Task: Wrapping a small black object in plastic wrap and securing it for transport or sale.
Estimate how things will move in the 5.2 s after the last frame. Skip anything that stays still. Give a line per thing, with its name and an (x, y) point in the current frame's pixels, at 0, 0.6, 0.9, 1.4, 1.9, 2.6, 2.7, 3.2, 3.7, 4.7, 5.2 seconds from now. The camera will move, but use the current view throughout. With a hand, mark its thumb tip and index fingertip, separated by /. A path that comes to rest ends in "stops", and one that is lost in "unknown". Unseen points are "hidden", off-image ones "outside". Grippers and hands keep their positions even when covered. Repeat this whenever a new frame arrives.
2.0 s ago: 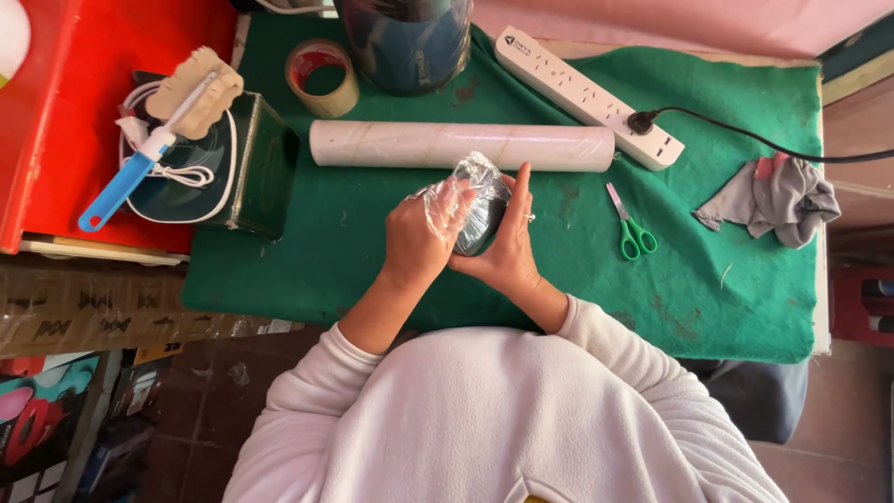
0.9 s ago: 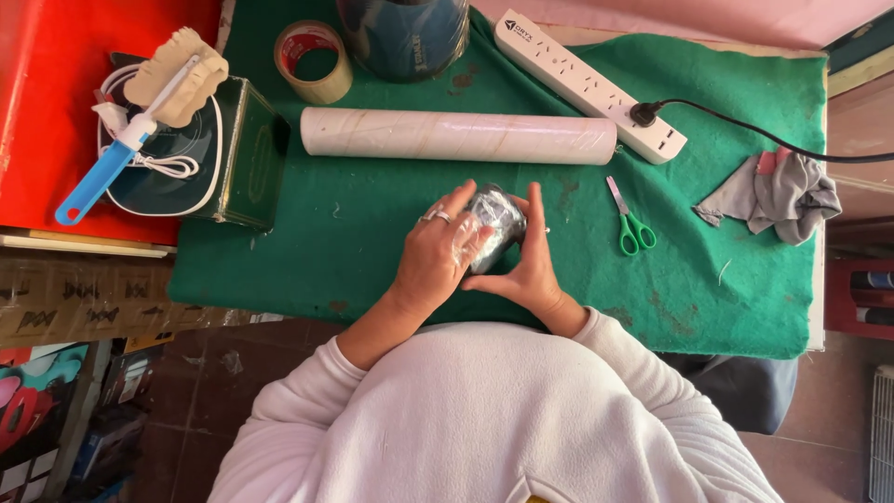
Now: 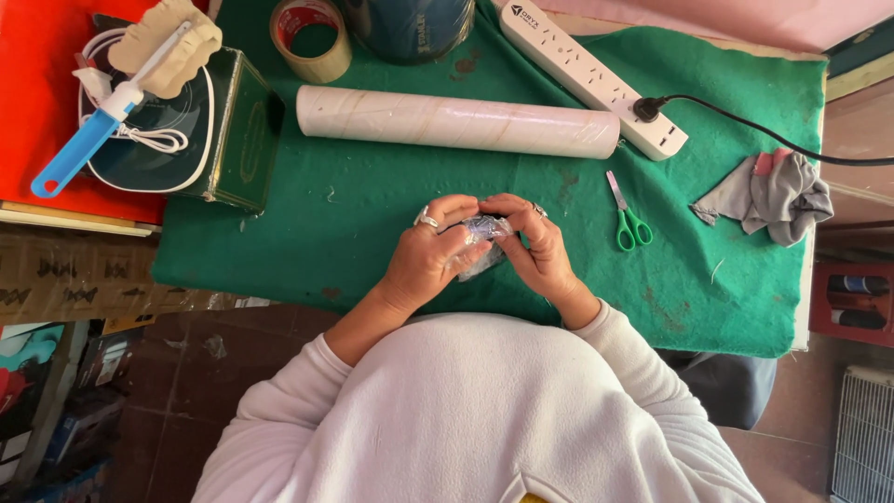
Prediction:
dark mug in plastic wrap: (478, 246) (471, 249) (471, 249) (469, 248) (469, 245) (470, 245) (470, 246) (459, 252) (454, 253) (455, 260) (478, 246)
left hand: (481, 244)/(464, 238) (477, 243)/(448, 240) (467, 226)/(440, 233) (460, 218)/(436, 233) (435, 203)/(428, 198) (481, 285)/(483, 220) (482, 286)/(481, 220) (486, 287)/(449, 212) (475, 296)/(441, 210) (474, 288)/(449, 215) (477, 264)/(455, 204)
right hand: (496, 234)/(502, 231) (487, 228)/(497, 225) (491, 219)/(495, 220) (483, 215)/(494, 214) (479, 213)/(490, 210) (510, 215)/(523, 191) (497, 263)/(506, 241) (445, 296)/(459, 216) (443, 270)/(440, 164) (421, 248)/(437, 151) (422, 294)/(420, 223)

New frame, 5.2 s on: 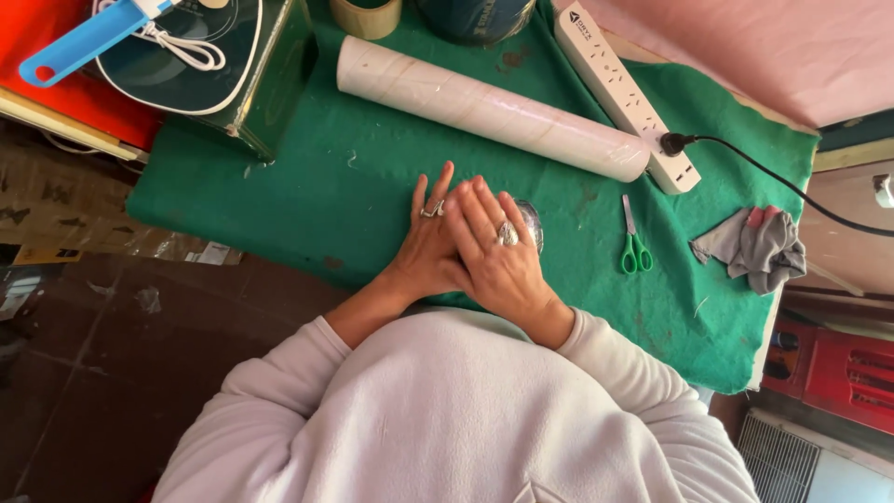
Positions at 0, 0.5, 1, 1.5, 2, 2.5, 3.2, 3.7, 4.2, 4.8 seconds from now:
dark mug in plastic wrap: (503, 238) (482, 253) (498, 229) (495, 225) (503, 228) (477, 217) (482, 230) (484, 224) (473, 218) (461, 218)
left hand: (491, 256)/(486, 191) (494, 274)/(490, 196) (492, 267)/(497, 204) (500, 259)/(494, 201) (495, 273)/(492, 203) (468, 264)/(467, 171) (465, 269)/(507, 196) (472, 269)/(506, 176) (486, 266)/(478, 172) (487, 225)/(467, 169)
right hand: (439, 274)/(454, 203) (428, 230)/(453, 131) (504, 270)/(526, 195) (499, 277)/(510, 144) (504, 275)/(549, 167) (514, 278)/(565, 173) (521, 245)/(515, 210) (521, 233)/(487, 179) (575, 215)/(541, 116) (428, 234)/(449, 155)

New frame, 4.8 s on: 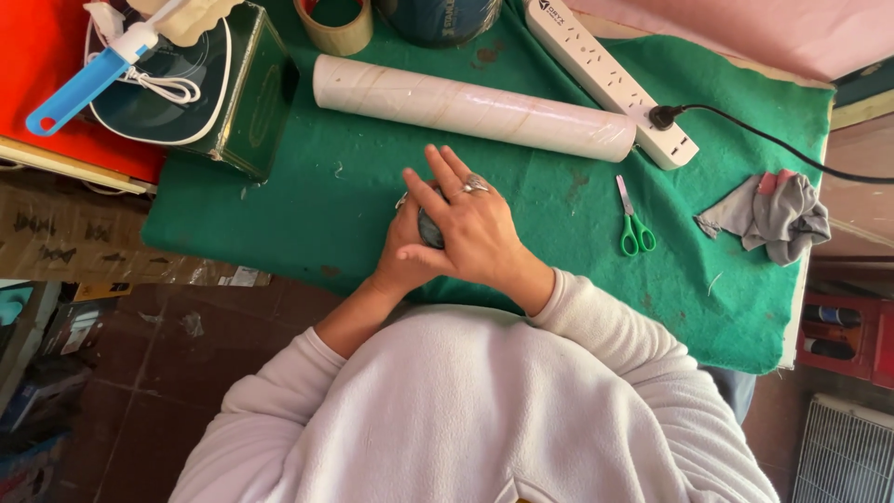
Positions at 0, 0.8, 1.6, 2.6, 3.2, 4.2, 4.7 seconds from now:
dark mug in plastic wrap: (434, 228) (440, 231) (461, 209) (453, 201) (450, 198) (431, 209) (435, 204)
left hand: (466, 232)/(438, 180) (463, 249)/(451, 192) (462, 230)/(453, 174) (443, 209)/(439, 152) (450, 192)/(429, 149) (385, 164)/(454, 171) (396, 169)/(453, 167)
right hand: (400, 247)/(411, 169) (406, 260)/(399, 176) (581, 208)/(565, 143) (475, 213)/(532, 127) (486, 179)/(480, 156) (502, 231)/(500, 168) (448, 248)/(469, 182)

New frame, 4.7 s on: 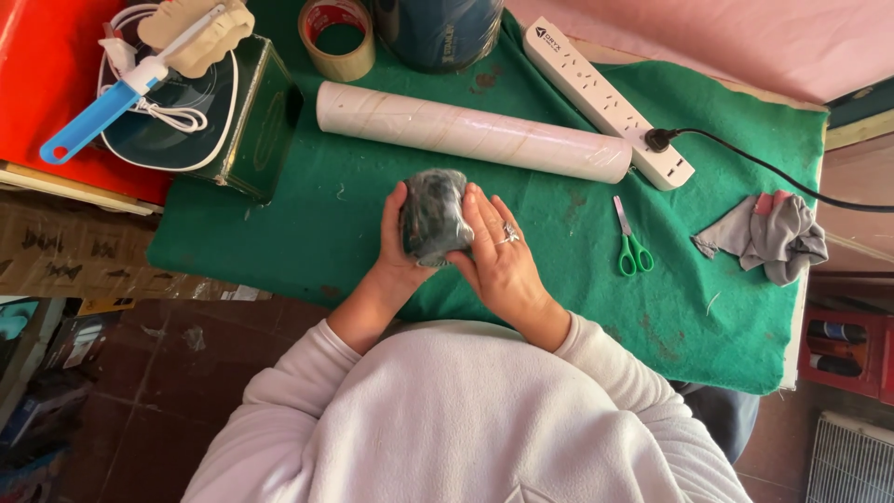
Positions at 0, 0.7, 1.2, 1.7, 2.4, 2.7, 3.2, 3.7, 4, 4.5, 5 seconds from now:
dark mug in plastic wrap: (434, 217) (428, 212) (395, 178) (399, 192) (434, 110) (541, 71) (536, 66) (527, 71) stops
sponge brush with blue handle: (148, 74) (148, 74) (148, 74) (148, 74) (148, 74) (148, 74) (148, 74) (148, 74) (154, 78) (253, 60) (378, 52)
left hand: (397, 183)/(453, 181) (390, 181)/(436, 178) (414, 209)/(357, 129) (422, 225)/(377, 133) (446, 166)/(410, 51) (533, 120)/(533, 12) (527, 117)/(522, 21) (365, 106)/(336, 51) (153, 104)/(113, 79) (210, 81)/(210, 59) (328, 10)/outside
right hand: (447, 260)/(467, 196) (467, 250)/(451, 226) (488, 233)/(495, 229) (480, 251)/(480, 232) (490, 252)/(494, 233) (491, 249)/(493, 232) (491, 254)/(493, 235) (496, 245)/(496, 227) stops

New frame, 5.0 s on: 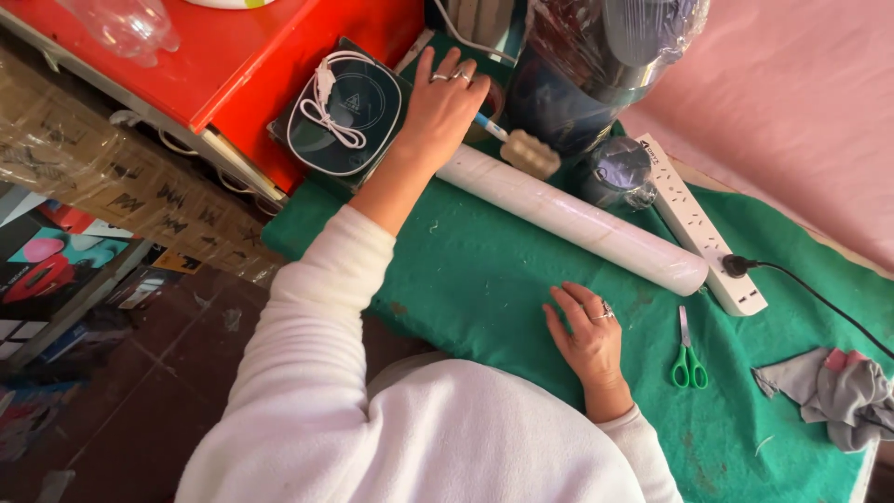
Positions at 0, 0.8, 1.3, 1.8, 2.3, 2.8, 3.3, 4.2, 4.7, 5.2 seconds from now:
sponge brush with blue handle: (496, 131) (489, 149) stops
dark mug warmer with white cord: (345, 113) (352, 101) (489, 231) (546, 306) (550, 290) (568, 283) stops
roll of clear packing tape: (487, 98) (487, 98) (487, 98) (487, 98) (487, 98) (487, 98) (465, 102) (577, 276) (573, 280) (561, 286)
left hand: (466, 94)/(476, 82) (384, 136)/(309, 50) (478, 275)/(488, 173) (500, 349)/(541, 261) (488, 328)/(500, 257) (497, 173)/(500, 156) (478, 130)/(472, 125) (532, 314)/(529, 283) (558, 333)/(571, 258) (533, 304)/(545, 249)
right hand: (549, 307)/(554, 291) (547, 303)/(552, 286) (563, 303)/(574, 285) (617, 317)/(634, 299) (593, 315)/(604, 298) (594, 314)/(606, 298) (597, 316)/(609, 301) (569, 330)/(576, 308) (551, 339)/(565, 325) (558, 337)/(553, 324)

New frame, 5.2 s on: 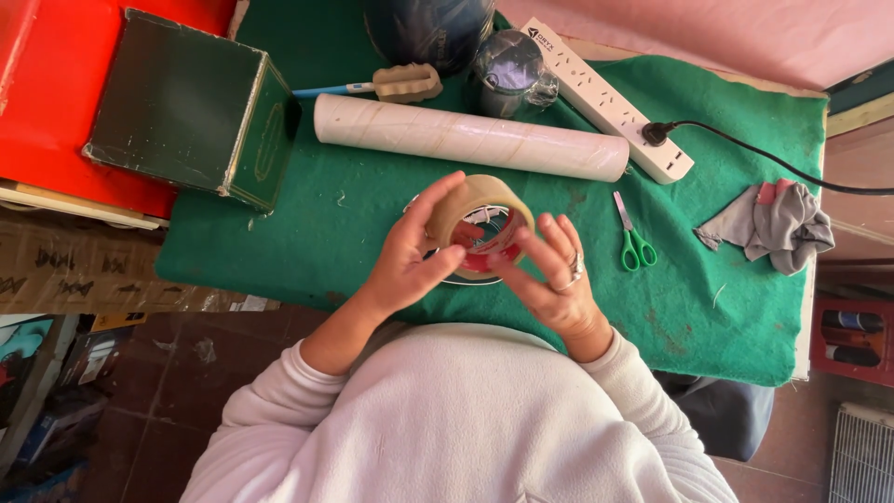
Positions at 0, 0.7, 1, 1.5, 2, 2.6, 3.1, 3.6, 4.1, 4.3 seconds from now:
roll of clear packing tape: (479, 229) (483, 279) (477, 238) (482, 208) (490, 212) (490, 226) (508, 247) (507, 266) stops
left hand: (464, 251)/(460, 184) (467, 258)/(490, 216) (457, 222)/(480, 195) (437, 199)/(484, 197) (460, 210)/(498, 210) (450, 211)/(472, 207) (497, 274)/(501, 243) (487, 274)/(502, 250) (462, 263)/(477, 255) (462, 253)/(481, 246)
right hand: (506, 269)/(492, 262) (484, 313)/(486, 236) (477, 298)/(502, 211) (475, 263)/(492, 220) (494, 254)/(518, 201) (506, 263)/(506, 214) (504, 260)/(511, 252) (522, 250)/(519, 252) (537, 260)/(519, 256) (550, 258)/(530, 261)

